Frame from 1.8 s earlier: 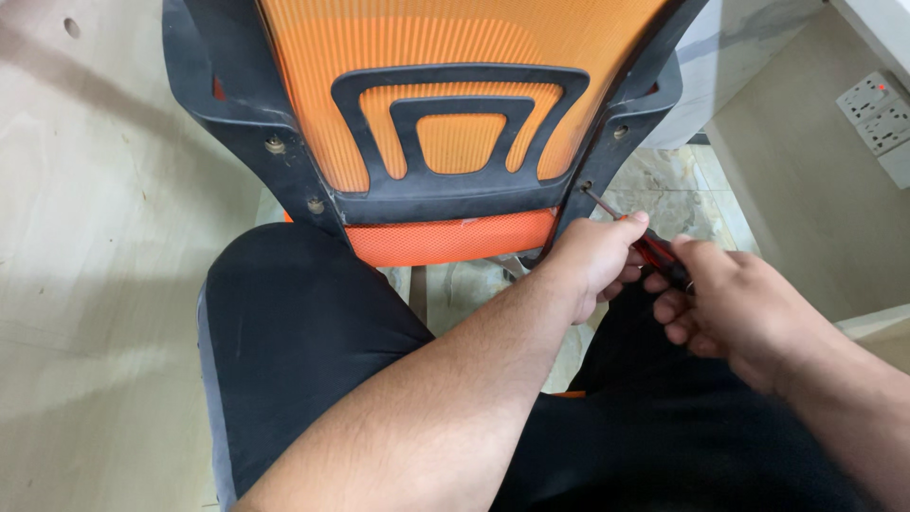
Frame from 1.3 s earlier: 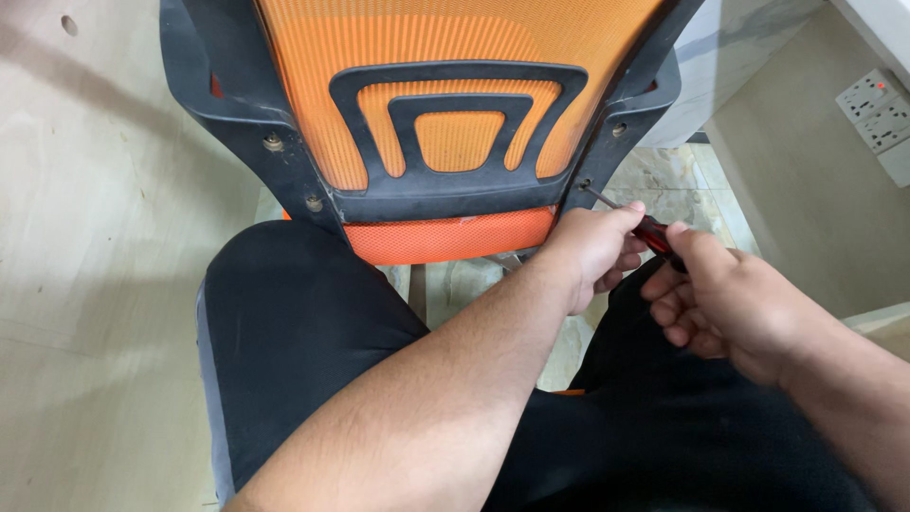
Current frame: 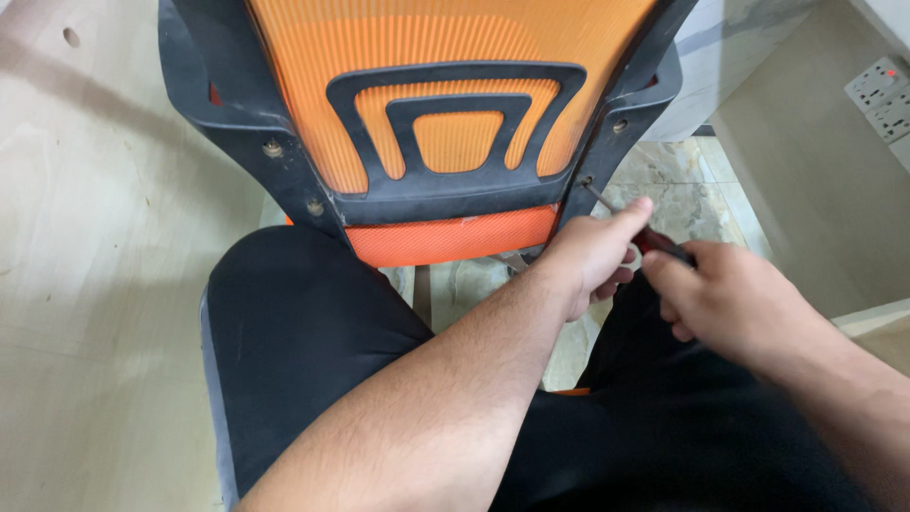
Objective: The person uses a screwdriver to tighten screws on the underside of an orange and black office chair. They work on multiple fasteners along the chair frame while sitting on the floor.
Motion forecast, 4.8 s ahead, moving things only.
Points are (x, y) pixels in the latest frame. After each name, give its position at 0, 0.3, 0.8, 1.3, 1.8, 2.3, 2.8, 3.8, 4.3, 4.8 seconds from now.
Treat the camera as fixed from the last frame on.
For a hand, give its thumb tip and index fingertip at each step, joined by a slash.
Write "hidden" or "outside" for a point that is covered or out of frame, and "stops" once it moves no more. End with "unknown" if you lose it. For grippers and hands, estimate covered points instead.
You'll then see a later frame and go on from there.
left hand: (644, 206)/(641, 245) (638, 199)/(639, 235) (643, 212)/(642, 240) (645, 215)/(648, 240) (646, 217)/(644, 250) (657, 219)/(645, 248) (653, 218)/(641, 245) (638, 213)/(642, 240) (639, 224)/(645, 234) (649, 232)/(648, 233)
right hand: (652, 260)/(671, 300) (654, 248)/(665, 290) (661, 277)/(693, 239) (653, 271)/(691, 231) (648, 273)/(694, 244) (660, 280)/(691, 249) (672, 273)/(695, 254) (667, 254)/(684, 280) (664, 250)/(675, 277) (666, 247)/(673, 275)

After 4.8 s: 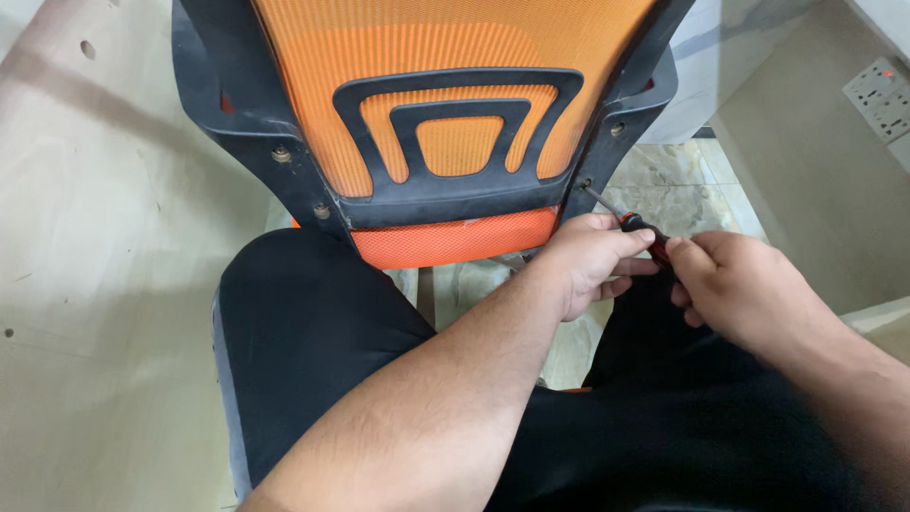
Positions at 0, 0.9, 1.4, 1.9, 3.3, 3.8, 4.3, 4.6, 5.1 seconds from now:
left hand: (652, 232)/(652, 234) (650, 229)/(650, 238) (650, 216)/(653, 234) (653, 216)/(651, 232) (652, 221)/(655, 235) (642, 210)/(644, 232) (648, 214)/(642, 241) (642, 212)/(652, 229) (650, 213)/(650, 228)
right hand: (669, 247)/(676, 275) (681, 242)/(667, 274) (674, 229)/(666, 267) (666, 223)/(658, 266) (694, 223)/(676, 228) (671, 232)/(662, 266) (657, 268)/(688, 267) (680, 230)/(666, 263) (677, 227)/(665, 273)

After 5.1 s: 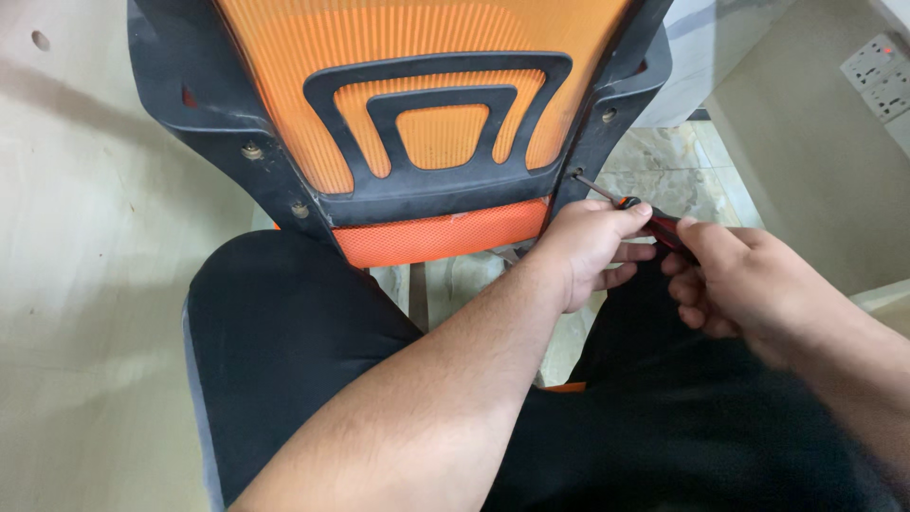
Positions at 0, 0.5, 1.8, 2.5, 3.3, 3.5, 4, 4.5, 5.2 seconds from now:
right hand: (678, 218)/(665, 266) (669, 222)/(664, 278) (665, 261)/(709, 265) (676, 216)/(666, 263) (676, 256)/(692, 270) (678, 231)/(669, 266) (677, 221)/(670, 273) (670, 244)/(681, 299) (666, 265)/(692, 290)

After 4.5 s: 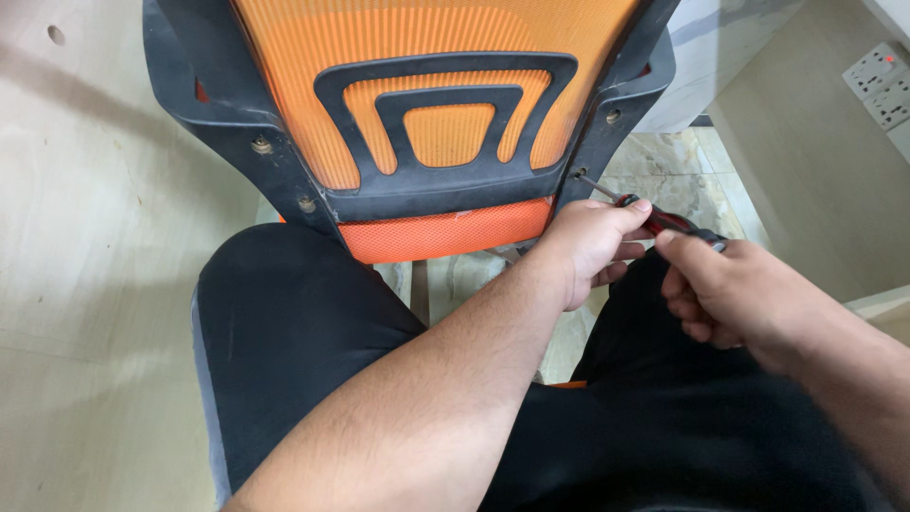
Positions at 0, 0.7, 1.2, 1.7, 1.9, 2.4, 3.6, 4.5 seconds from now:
left hand: (649, 199)/(651, 220) (642, 200)/(645, 228) (645, 209)/(645, 235) (641, 206)/(642, 229) (650, 210)/(652, 227) (648, 206)/(646, 225) (637, 203)/(641, 235) (651, 205)/(640, 245)
right hand: (667, 240)/(678, 295) (663, 262)/(689, 286) (665, 258)/(690, 284) (662, 246)/(673, 290) (677, 229)/(663, 291) (671, 230)/(660, 288) (665, 255)/(683, 295) (657, 262)/(676, 282)

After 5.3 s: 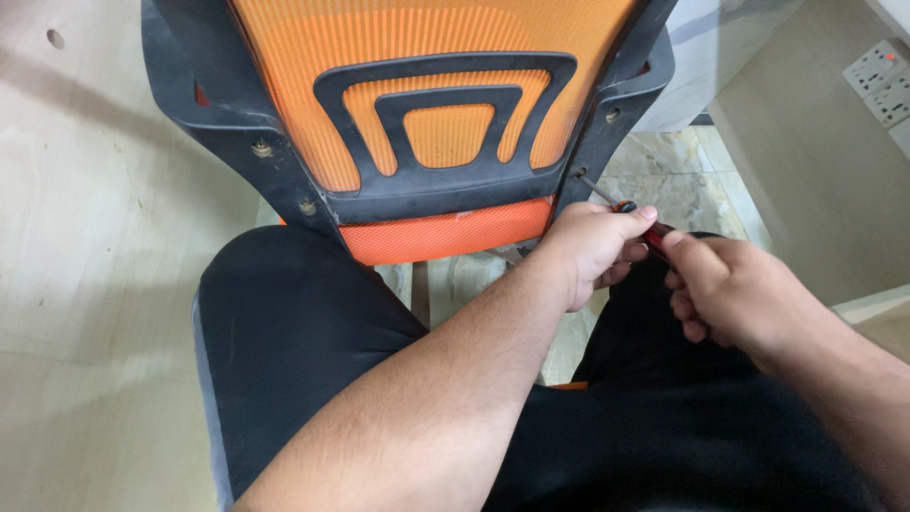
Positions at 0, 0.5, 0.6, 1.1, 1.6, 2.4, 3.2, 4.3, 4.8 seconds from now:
right hand: (673, 239)/(677, 291) (678, 243)/(687, 287) (654, 277)/(701, 266) (647, 276)/(693, 271) (663, 275)/(700, 290) (673, 230)/(653, 290) (651, 267)/(698, 249) (670, 262)/(701, 279) (664, 263)/(700, 258)

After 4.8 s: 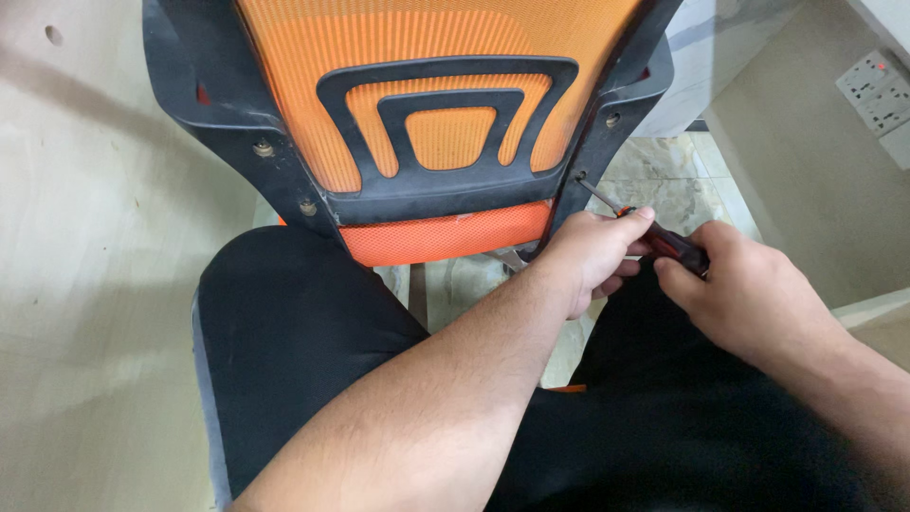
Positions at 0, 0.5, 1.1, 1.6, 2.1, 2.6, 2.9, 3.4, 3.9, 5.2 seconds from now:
left hand: (649, 215)/(649, 242) (663, 218)/(662, 245) (659, 218)/(665, 240) (650, 219)/(658, 241) (648, 222)/(656, 244) (653, 231)/(661, 251) (657, 232)/(658, 243) (654, 232)/(655, 245) (659, 224)/(661, 243) (655, 223)/(655, 251)
right hand: (667, 273)/(703, 268) (670, 268)/(701, 279) (696, 249)/(692, 298) (685, 251)/(689, 292) (672, 269)/(695, 303) (672, 272)/(701, 298) (688, 255)/(686, 306) (680, 240)/(677, 292) (669, 244)/(669, 294) (676, 277)/(709, 285)

